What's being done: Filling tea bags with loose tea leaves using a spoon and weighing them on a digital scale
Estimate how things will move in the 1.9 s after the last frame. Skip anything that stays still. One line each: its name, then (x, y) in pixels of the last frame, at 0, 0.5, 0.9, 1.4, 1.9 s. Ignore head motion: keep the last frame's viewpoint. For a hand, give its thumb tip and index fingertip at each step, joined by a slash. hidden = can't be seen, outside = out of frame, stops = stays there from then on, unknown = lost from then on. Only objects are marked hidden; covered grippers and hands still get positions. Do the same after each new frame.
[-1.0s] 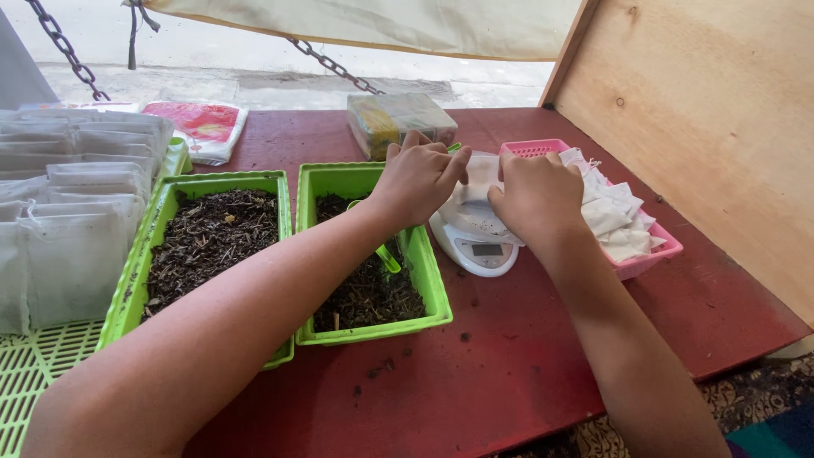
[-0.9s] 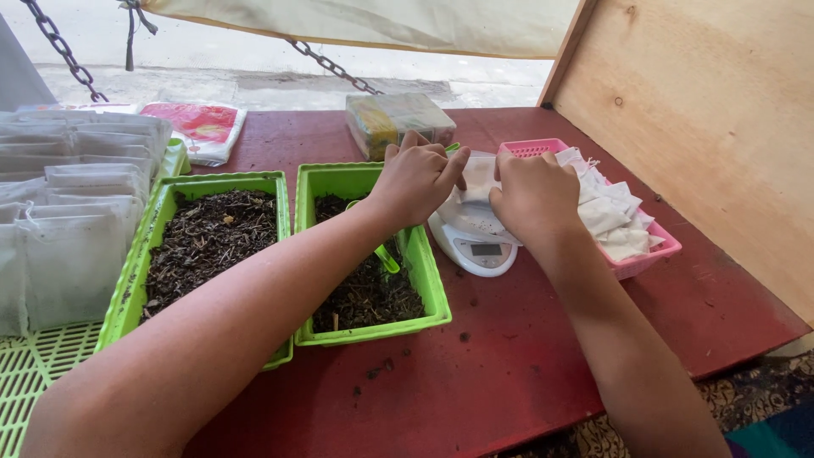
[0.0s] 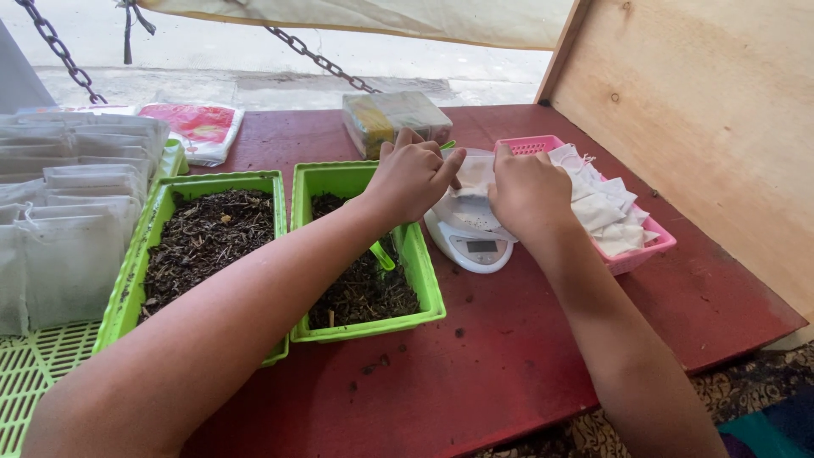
white filled tea bag: (473, 179) (472, 142) (423, 138) (238, 260) outside
left hand: (464, 153)/(459, 191) (461, 131)/(433, 113) (418, 137)/(413, 143) (215, 268)/(238, 240) outside
right hand: (496, 185)/(501, 173) (507, 160)/(496, 136) (452, 152)/(452, 146) (285, 257)/(274, 249) (49, 351)/(24, 328)

